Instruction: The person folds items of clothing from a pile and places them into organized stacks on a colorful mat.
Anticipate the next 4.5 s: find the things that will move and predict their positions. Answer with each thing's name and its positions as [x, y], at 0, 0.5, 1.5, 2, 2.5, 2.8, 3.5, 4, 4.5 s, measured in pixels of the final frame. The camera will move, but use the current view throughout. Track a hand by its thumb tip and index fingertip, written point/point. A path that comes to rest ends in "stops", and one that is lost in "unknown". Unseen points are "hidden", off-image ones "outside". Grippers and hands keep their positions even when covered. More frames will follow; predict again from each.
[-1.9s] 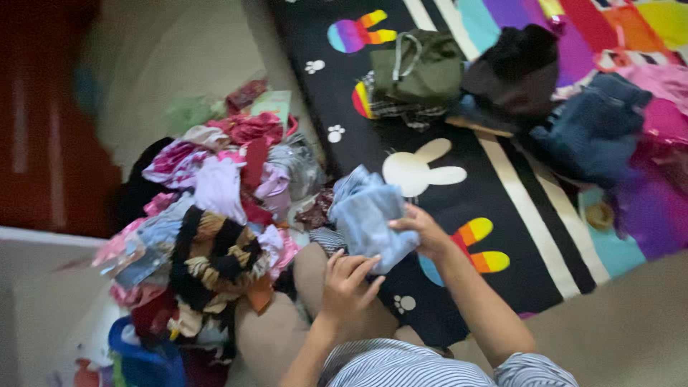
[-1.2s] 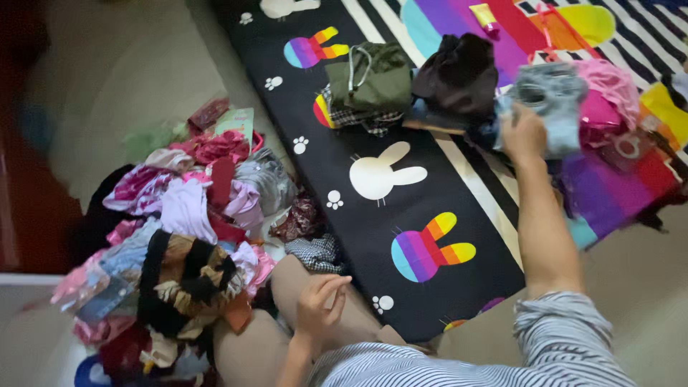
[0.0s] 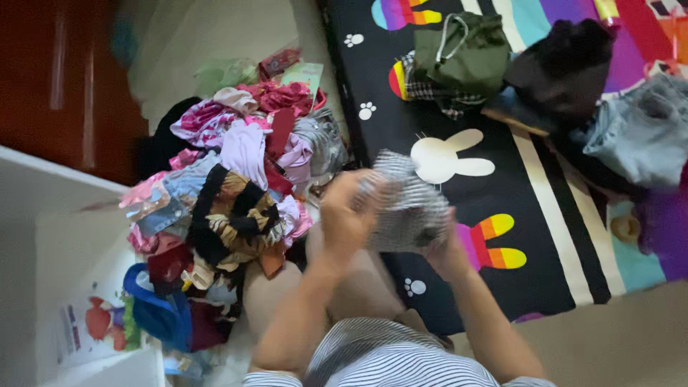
black and white gingham garment: [406, 204] [453, 224] [440, 193] [434, 194] [434, 194] [434, 194] [432, 212] [432, 221] [437, 120]
olive green shorts bundled with plaid clothes: [457, 57] [457, 57] [457, 57] [442, 42] [417, 118] [423, 126] [436, 188] [441, 173] [459, 71]
left hand: [381, 190]/[374, 182] [452, 255]/[424, 191] [411, 190]/[388, 173] [391, 174]/[381, 161] [379, 135]/[402, 123] [379, 159]/[388, 151] [370, 204]/[386, 176] [411, 195]/[395, 177] [355, 145]/[361, 130]
right hand: [454, 211]/[417, 204] [477, 234]/[459, 207] [450, 148]/[461, 120] [463, 62]/[452, 25] [467, 137]/[495, 86] [461, 139]/[458, 128] [465, 176]/[474, 182] [470, 164]/[500, 148] [493, 82]/[480, 80]

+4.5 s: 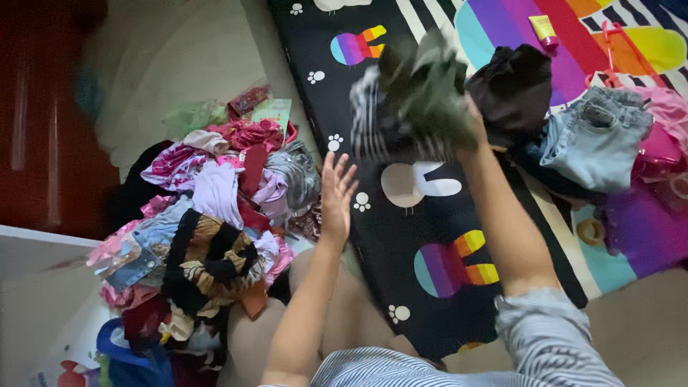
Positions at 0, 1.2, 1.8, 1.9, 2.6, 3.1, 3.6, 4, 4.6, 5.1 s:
black and white gingham garment: [403, 143] [405, 127] [384, 106] [387, 116] [412, 120] stops
olive green shorts bundled with plaid clothes: [419, 95] [430, 63] [420, 80] [417, 90] [440, 82] stops
black and tan ruffled skirt with orange waistband: [212, 263] [212, 263] [212, 263] [182, 279] [190, 254] [272, 299] [481, 141] [437, 218] [428, 200] [420, 190]
left hand: [325, 175]/[331, 158] [313, 220]/[319, 209] [250, 262]/[247, 254] [221, 268]/[219, 259] [182, 239]/[191, 229] [257, 273]/[267, 250] [388, 142]/[385, 140] [358, 210]/[369, 194] [373, 221]/[376, 217] [378, 198]/[359, 198]
right hand: [452, 103]/[441, 101] [435, 90]/[420, 63] [422, 113]/[422, 89] [428, 124]/[418, 105] [248, 283]/[238, 225] [289, 266]/[263, 258] [557, 192]/[565, 165] [434, 310]/[441, 277] [490, 215]/[489, 201] [429, 189]/[439, 162]

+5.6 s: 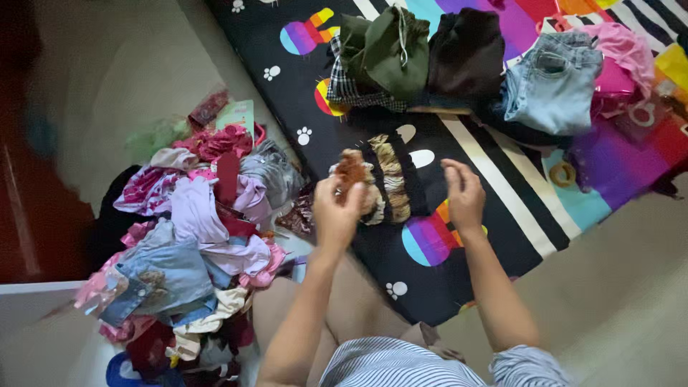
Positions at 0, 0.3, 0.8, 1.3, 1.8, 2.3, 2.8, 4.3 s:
black and tan ruffled skirt with orange waistband: [378, 181] [394, 185] [433, 192] [468, 58] [464, 57] [463, 67] stops
lilac pants: [202, 218] [202, 218] [202, 218] [202, 218] [202, 218] [199, 219] [258, 230] [351, 267]
dark red garment with pink flower: [238, 225] [238, 225] [238, 225] [238, 225] [238, 225] [238, 225] [227, 245] [263, 301]
left hand: [358, 188]/[348, 185] [383, 186]/[360, 170] [432, 250]/[430, 222] [350, 270]/[352, 263] [333, 251]/[336, 248] [213, 232]/[204, 222] [220, 234]/[226, 227] [284, 274]/[273, 254]
right hand: [446, 174]/[443, 168] [444, 186]/[455, 171] [444, 177]/[429, 184] [462, 65]/[460, 33] [442, 52]/[449, 29] [439, 62]/[476, 24] [290, 267]/[288, 227] [403, 260]/[411, 240]

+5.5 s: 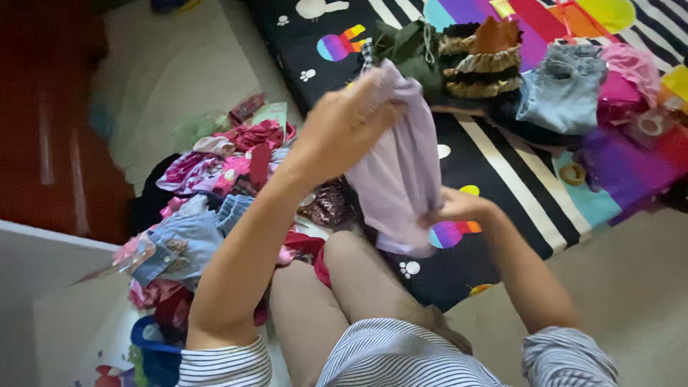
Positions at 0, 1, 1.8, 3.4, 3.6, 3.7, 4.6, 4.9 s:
lilac pants: [396, 161] [411, 182] [434, 171] [550, 84] stops
blue denim skirt with frilled hem: [234, 213] [234, 213] [234, 213] [234, 213] [254, 205] [258, 190] [391, 285] [376, 197]
left hand: [400, 114]/[392, 79] [354, 193]/[343, 178] [433, 178]/[420, 148] [241, 211]/[204, 200] [251, 206]/[236, 194] [267, 205]/[255, 191] [336, 291]/[349, 272] [348, 174]/[336, 166]
right hand: [428, 221]/[420, 211] [467, 174]/[490, 168] [493, 190]/[504, 174] [504, 114]/[516, 94] [425, 157]/[434, 135] [391, 188]/[390, 174] [414, 277]/[384, 235] [380, 177]/[396, 159]

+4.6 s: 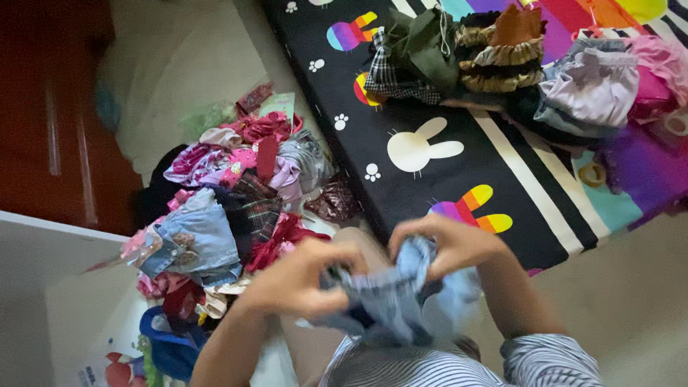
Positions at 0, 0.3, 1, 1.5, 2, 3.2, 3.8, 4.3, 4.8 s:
blue denim skirt with frilled hem: [398, 299] [386, 204] [406, 238] [484, 119] [422, 210] [430, 184] [631, 52] [599, 84] hidden
left hand: [341, 302]/[354, 282] [357, 177]/[345, 168] [403, 206]/[407, 178] [436, 173]/[464, 151] [412, 274]/[426, 260] [398, 207]/[397, 180] [332, 243]/[329, 235] [335, 247]/[333, 240] [249, 240]/[244, 230]
right hand: [423, 289]/[392, 242] [391, 181]/[408, 162] [418, 240]/[417, 200] [479, 174]/[488, 151] [415, 230]/[402, 210] [413, 227]/[405, 187] [617, 104]/[626, 77] [567, 128]/[587, 97] [493, 122]/[492, 109]

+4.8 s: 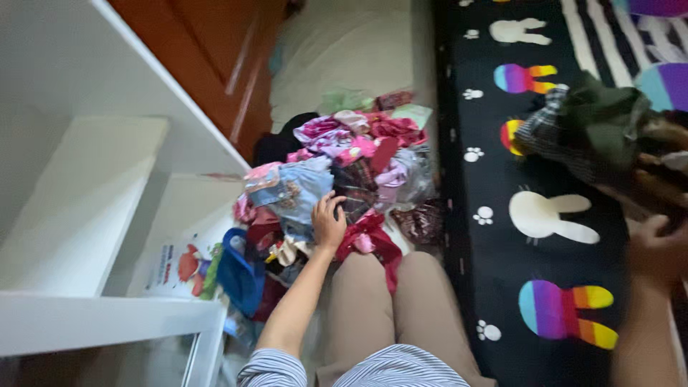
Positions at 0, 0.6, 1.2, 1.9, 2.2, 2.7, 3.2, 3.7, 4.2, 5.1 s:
denim overalls with pink bib and bows: [290, 191] [322, 188] [388, 197] [387, 243] [401, 246] [436, 217] [404, 272] [464, 210] outside [530, 216]
left hand: [341, 207]/[341, 197] [332, 216]/[330, 200] [380, 216]/[375, 203] [341, 207]/[351, 215] [345, 219]/[350, 223] [352, 203]/[366, 195] [399, 215]/[392, 201] [475, 186]/[474, 161] [595, 203]/[613, 141] [495, 227]/[474, 201]
right hand: [652, 212]/[659, 199] [390, 198]/[370, 206] [401, 223]/[434, 181] [448, 212]/[428, 210] [458, 215]/[444, 226] [495, 224]/[490, 217] [527, 303]/[532, 286] [505, 221]/[497, 204] outside [547, 225]/[569, 220]

